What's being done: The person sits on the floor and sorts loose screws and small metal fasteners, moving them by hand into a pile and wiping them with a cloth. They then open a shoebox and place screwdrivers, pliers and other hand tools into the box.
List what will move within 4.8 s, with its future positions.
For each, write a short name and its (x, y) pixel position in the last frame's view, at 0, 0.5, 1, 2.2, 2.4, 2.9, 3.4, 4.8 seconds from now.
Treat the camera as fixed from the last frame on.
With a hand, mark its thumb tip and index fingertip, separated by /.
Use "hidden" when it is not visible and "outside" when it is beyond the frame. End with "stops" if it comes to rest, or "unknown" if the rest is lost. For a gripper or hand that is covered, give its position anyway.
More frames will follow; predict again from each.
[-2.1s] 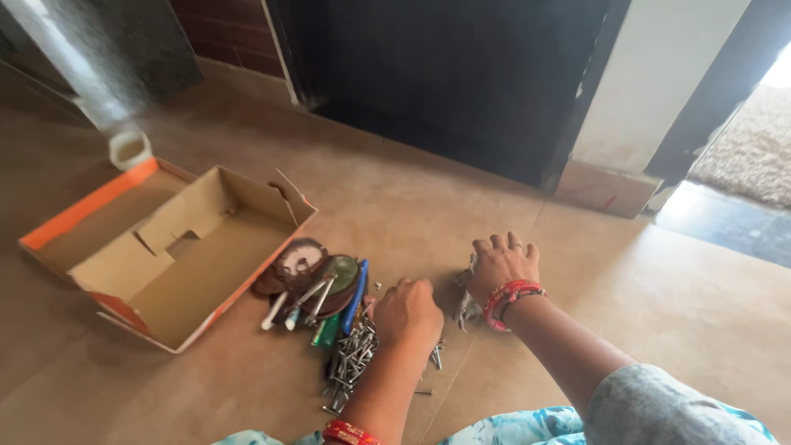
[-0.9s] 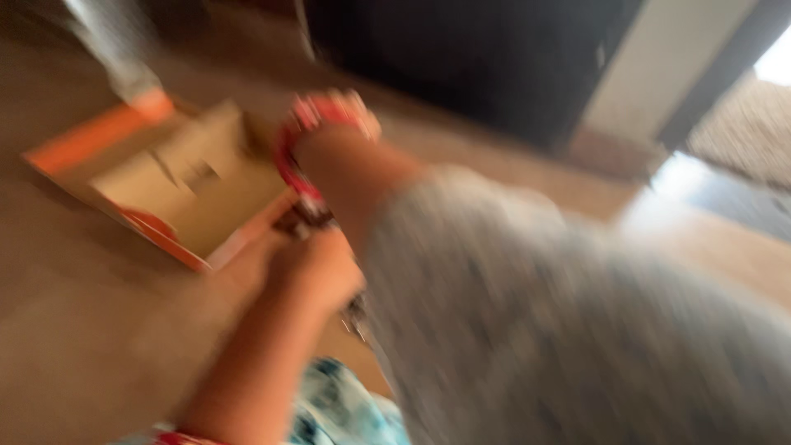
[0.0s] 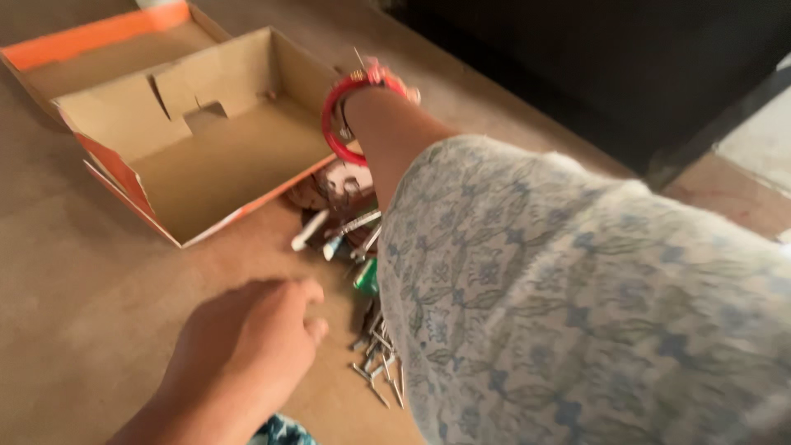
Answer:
orange cardboard shoebox: (198, 142) (225, 139) (213, 135) (202, 194) (196, 195) (199, 218) (206, 221) (181, 186)
left hand: (321, 327)/(313, 299) (250, 237)/(249, 201) (222, 234)/(228, 239) (57, 210)/outside (93, 238)/(49, 204) (153, 274)/(171, 272) outside (175, 215)/(147, 182)
right hand: (357, 135)/(366, 110) (344, 134)/(355, 116) (365, 156)/(378, 144) (286, 191)/(349, 143) (268, 193)/(317, 146) (274, 213)/(311, 179) (253, 222)/(290, 159) (271, 239)/(291, 173)

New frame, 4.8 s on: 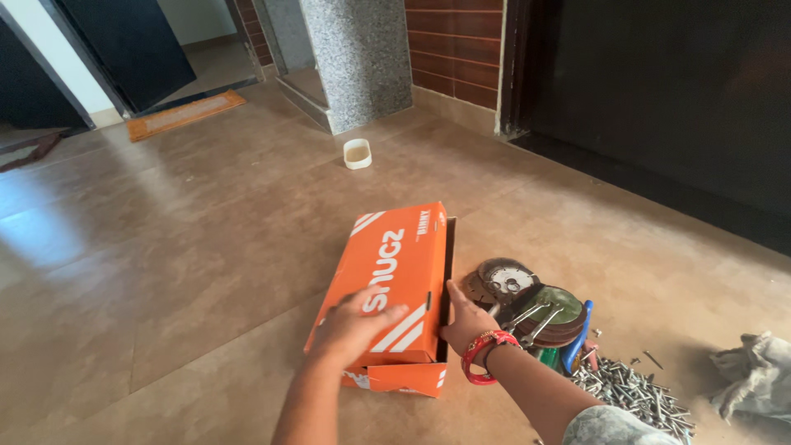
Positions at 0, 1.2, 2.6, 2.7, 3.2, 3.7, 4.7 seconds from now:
orange cardboard shoebox: (389, 290) (388, 286) (394, 291) (394, 292) (399, 301) (383, 309) (399, 334)
left hand: (404, 311)/(376, 289) (412, 361)/(418, 287) (443, 357)/(447, 304) (441, 352)/(449, 303) (369, 296)/(339, 238) (260, 356)/(209, 340) (397, 301)/(393, 279)
right hand: (445, 330)/(455, 279) (448, 327)/(458, 279) (459, 366)/(456, 315) (459, 350)/(455, 312) (429, 330)/(453, 293) (438, 360)/(439, 338) (476, 344)/(481, 315)

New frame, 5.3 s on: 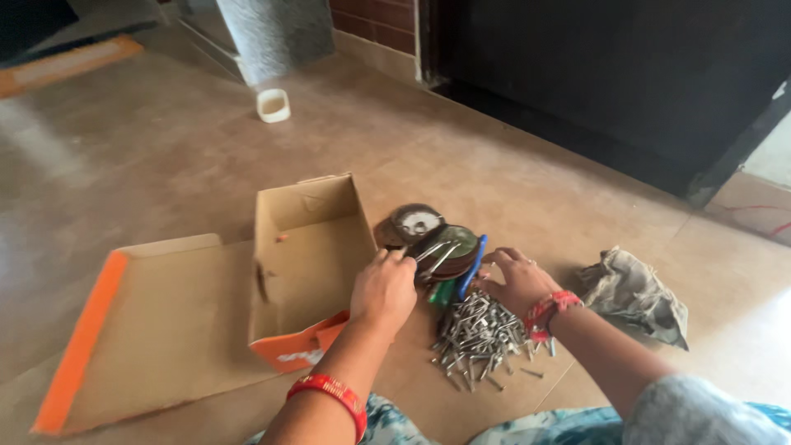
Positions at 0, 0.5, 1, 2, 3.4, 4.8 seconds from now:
orange cardboard shoebox: (303, 278) (303, 278) (326, 275) (328, 310) stops
green-handled screwdriver: (441, 292) (441, 292) (441, 292) hidden hidden (394, 266)
left hand: (402, 274)/(405, 274) (405, 278)/(378, 243) (280, 299)/(273, 285) (313, 281)/(284, 259) (456, 288)/(457, 286) (397, 274)/(392, 286)
right hand: (475, 285)/(483, 259) (454, 277)/(458, 253) (390, 335)/(383, 288) (418, 276)/(418, 267) (486, 244)/(481, 247) (426, 236)/(409, 225)

